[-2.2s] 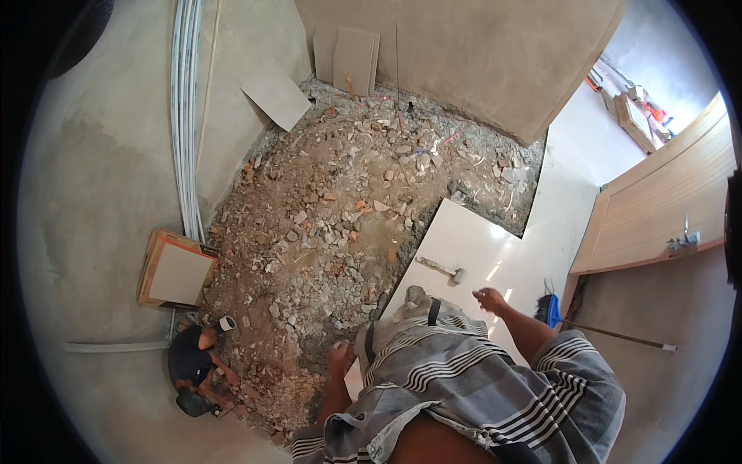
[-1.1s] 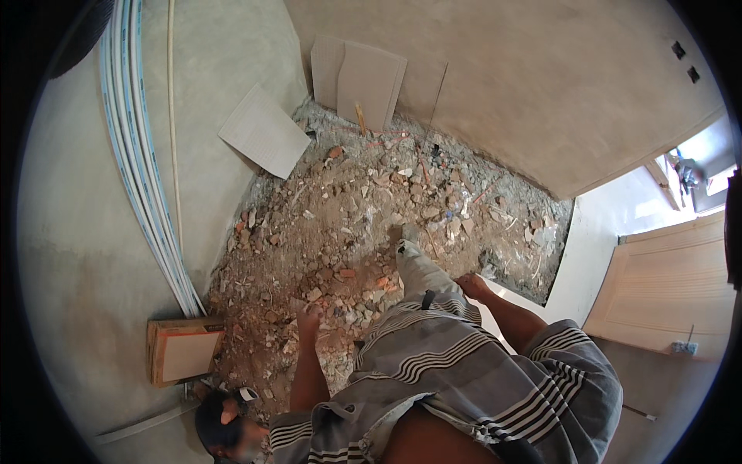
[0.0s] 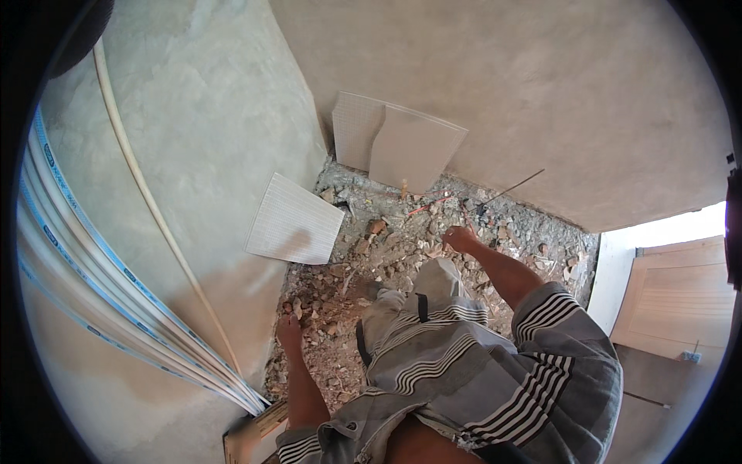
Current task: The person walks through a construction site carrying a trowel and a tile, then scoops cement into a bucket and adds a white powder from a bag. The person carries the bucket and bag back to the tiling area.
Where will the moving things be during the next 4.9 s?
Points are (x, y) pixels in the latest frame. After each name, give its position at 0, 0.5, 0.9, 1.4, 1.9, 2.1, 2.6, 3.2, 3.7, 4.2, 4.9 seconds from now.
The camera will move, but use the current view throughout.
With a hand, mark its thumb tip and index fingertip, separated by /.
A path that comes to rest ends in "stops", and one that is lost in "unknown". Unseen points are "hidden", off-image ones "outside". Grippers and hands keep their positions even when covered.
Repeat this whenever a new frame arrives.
rectangular beige tile piece: (296, 223) (296, 223) (296, 223) (298, 223) (299, 220) (302, 223) (318, 232) (325, 235) (327, 241) (393, 243) (499, 241)
beige tile with broken wavy edge: (413, 150) (413, 150) (413, 150) (409, 150) (406, 155) (407, 161) (406, 168) (445, 178) (460, 304) (457, 390) (488, 393)
left hand: (299, 317)/(292, 315) (276, 263)/(260, 259) (277, 235)/(258, 227) (276, 234)/(256, 225) (276, 224)/(255, 221) (282, 230)/(261, 225) (302, 243)/(293, 247) (314, 246)/(309, 248) (310, 244)/(302, 238) (384, 238)/(379, 227) (519, 243)/(515, 232)
right hand: (443, 239)/(448, 236) (429, 188)/(433, 181) (430, 143)/(440, 133) (434, 143)/(440, 126) (431, 142)/(438, 136) (427, 155)/(431, 147) (430, 164)/(433, 165) (474, 196)/(480, 200) (463, 350)/(464, 353) (451, 425)/(449, 426) (494, 421)/(489, 424)

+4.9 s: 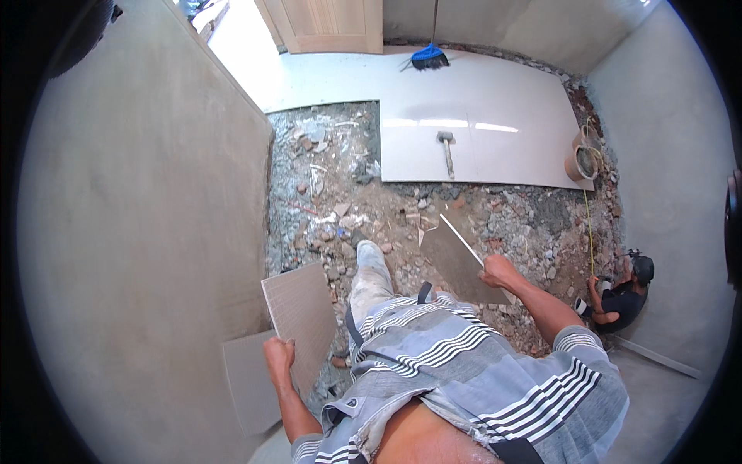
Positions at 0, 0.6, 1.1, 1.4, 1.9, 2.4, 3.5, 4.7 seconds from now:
rectangular beige tile piece: (301, 319) (292, 242) (274, 162) (268, 114) (266, 76) (250, 62) (195, 91) (141, 196)
beige tile with broken wavy edge: (459, 258) (434, 190) (393, 111) (368, 61) (313, 25) (269, 20) (186, 61) (112, 187)
left hand: (292, 342)/(285, 348) (279, 257)/(273, 264) (261, 173)/(255, 178) (256, 119)/(250, 124) (264, 84)/(259, 90) (254, 65)/(252, 70) (201, 81)/(204, 85) (138, 182)/(143, 184)
right hand: (484, 274)/(490, 272) (455, 197)/(463, 199) (407, 105)/(414, 107) (382, 50)/(388, 53) (327, 9)/(331, 11) (281, 7)/(284, 7) (191, 48)/(193, 47) (108, 171)/(109, 170)

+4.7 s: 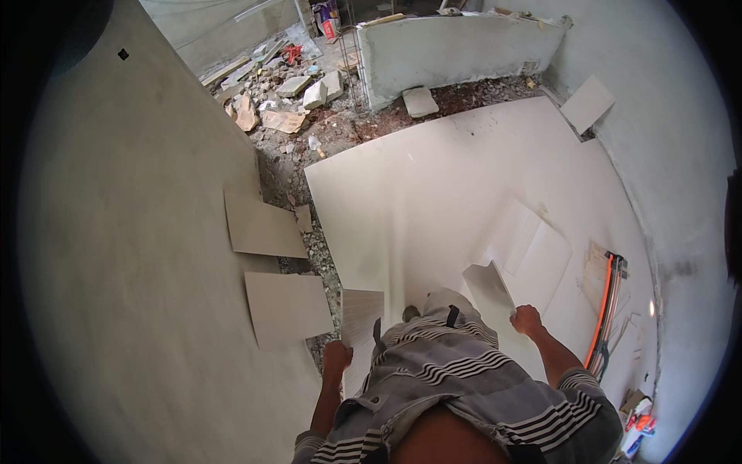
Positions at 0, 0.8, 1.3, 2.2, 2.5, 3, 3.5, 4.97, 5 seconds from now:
rectangular beige tile piece: (362, 328) (293, 202) (268, 153) (249, 122) (246, 129) (252, 135) (252, 132) (272, 109) (272, 108)
beige tile with broken wavy edge: (493, 296) (379, 108) (320, 59) (266, 43) (237, 47) (211, 60) (209, 64) (199, 72) (197, 74)
left hand: (353, 349)/(342, 350) (289, 221)/(280, 229) (264, 165)/(258, 171) (247, 128)/(245, 133) (247, 132)/(247, 137) (257, 138)/(258, 143) (261, 127)/(262, 132) (283, 94)/(285, 97) (284, 92)/(286, 96)
right hand: (514, 318)/(519, 318) (421, 147)/(426, 148) (361, 86)/(367, 87) (294, 58)/(298, 59) (268, 56)/(270, 57) (232, 72)/(234, 73) (228, 75)/(230, 75) (214, 77)/(216, 77) (212, 79)/(214, 79)

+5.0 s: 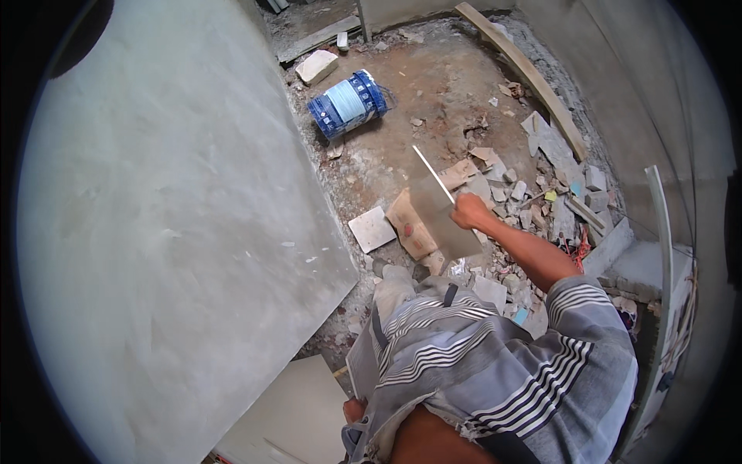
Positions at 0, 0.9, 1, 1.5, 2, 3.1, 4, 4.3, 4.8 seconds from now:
rectangular beige tile piece: (362, 363) (373, 360) (378, 360) (399, 351) (404, 342) (356, 233) (332, 172) (336, 174) (328, 187)
beige tile with broken wavy edge: (441, 208) (306, 134) (303, 134) (295, 135) (293, 151) (317, 117) stops
left hand: (367, 397)/(360, 400) (386, 400)/(383, 405) (392, 399)/(389, 404) (415, 389)/(413, 398) (429, 375)/(425, 383) (353, 247)/(345, 256) (319, 164)/(313, 173) (325, 169)/(318, 176) (312, 189)/(304, 194)
right hand: (457, 212)/(462, 211) (335, 160)/(339, 161) (332, 158)/(336, 157) (324, 174)/(328, 174) (302, 195)/(312, 194) (466, 218)/(467, 223) (491, 239)/(489, 244) (480, 233)/(478, 237) (477, 234)/(476, 239)

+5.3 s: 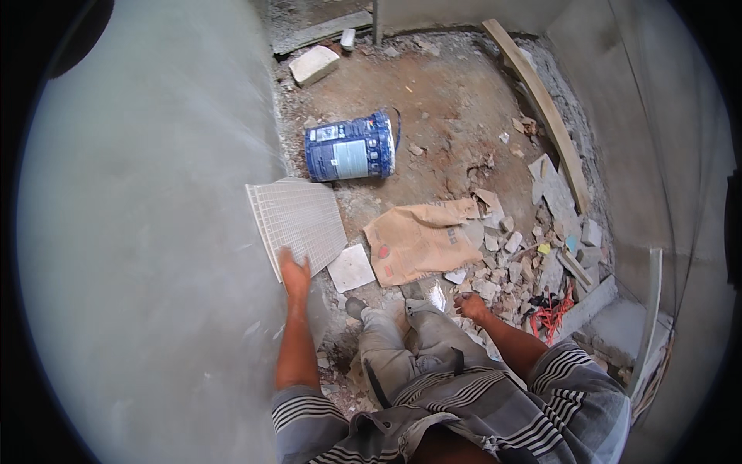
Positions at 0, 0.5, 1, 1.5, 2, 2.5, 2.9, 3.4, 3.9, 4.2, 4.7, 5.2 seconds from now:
left hand: (305, 255)/(287, 248) (374, 384)/(373, 383) (418, 399)/(421, 397) (361, 424)/(371, 418) (323, 458)/(327, 453) (300, 461)/(301, 459) outside outside outside outside (171, 458)/(174, 458) (137, 437)/(138, 435)
right hand: (457, 299)/(454, 302) (440, 251)/(439, 252) (346, 358)/(339, 349) (307, 382)/(308, 374) (298, 368)/(297, 359) (270, 384)/(271, 376) (208, 427)/(210, 423) (190, 442)/(192, 438) (188, 424)/(189, 422) (151, 422)/(153, 419) (137, 413)/(138, 410) (126, 395)/(126, 394)

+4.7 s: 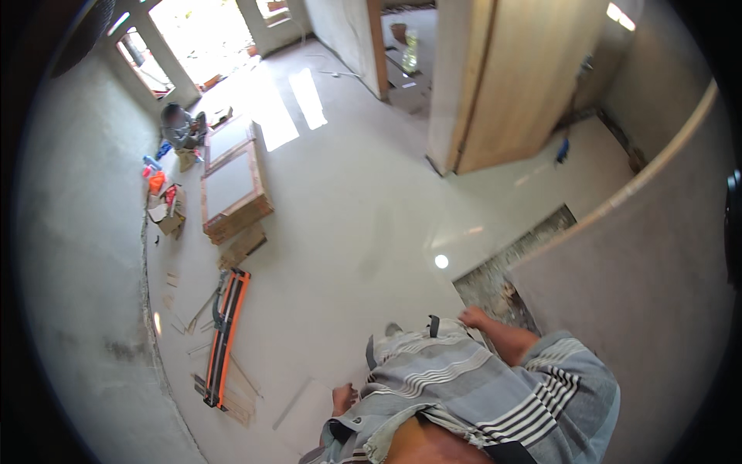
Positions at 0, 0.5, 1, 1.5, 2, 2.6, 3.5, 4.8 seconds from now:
left hand: (353, 385)/(354, 388) (306, 237)/(308, 239) (291, 223)/(288, 224) (265, 108)/(266, 111) (260, 113)/(260, 117) (241, 72)/(243, 74) (222, 69)/(222, 70) (205, 64)/(206, 65)
right hand: (457, 317)/(464, 320) (434, 249)/(431, 245) (338, 123)/(341, 127) (354, 117)/(357, 118) (297, 60)/(300, 62) (300, 66)/(301, 68) (259, 49)/(261, 51) (237, 48)/(238, 50)

